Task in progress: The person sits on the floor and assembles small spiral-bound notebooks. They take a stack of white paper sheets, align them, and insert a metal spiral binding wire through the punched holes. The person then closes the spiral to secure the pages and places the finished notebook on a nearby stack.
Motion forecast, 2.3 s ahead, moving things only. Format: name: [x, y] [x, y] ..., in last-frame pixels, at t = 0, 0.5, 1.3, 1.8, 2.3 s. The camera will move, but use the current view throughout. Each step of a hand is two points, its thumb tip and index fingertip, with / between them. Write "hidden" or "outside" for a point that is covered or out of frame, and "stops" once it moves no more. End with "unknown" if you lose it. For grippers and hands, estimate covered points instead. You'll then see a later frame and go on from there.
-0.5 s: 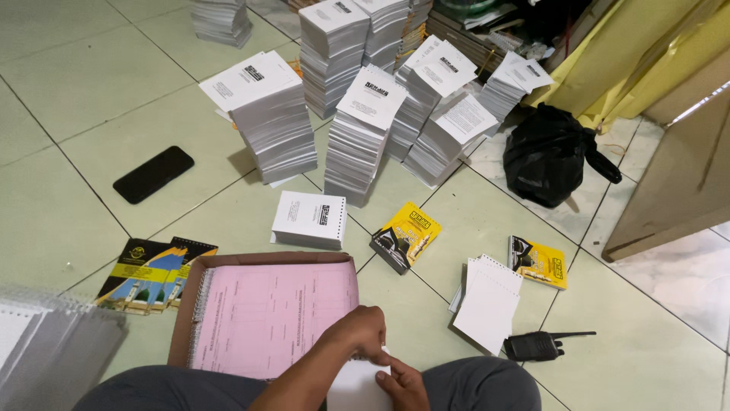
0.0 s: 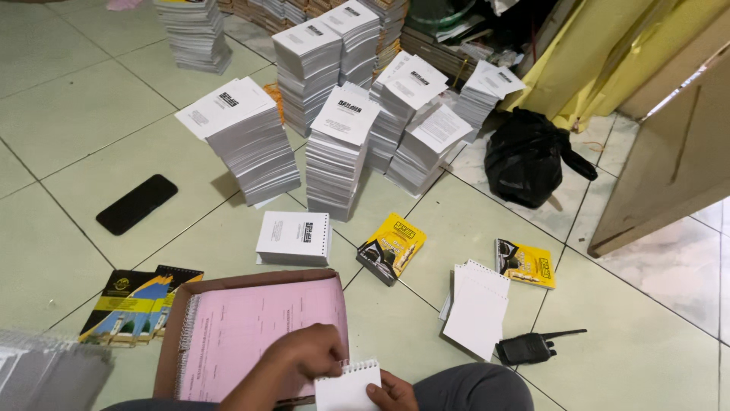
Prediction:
left hand: [333, 371]/[328, 373] [332, 375]/[324, 380] [318, 380]/[326, 372] [320, 372]/[332, 362] [326, 374]/[323, 370]

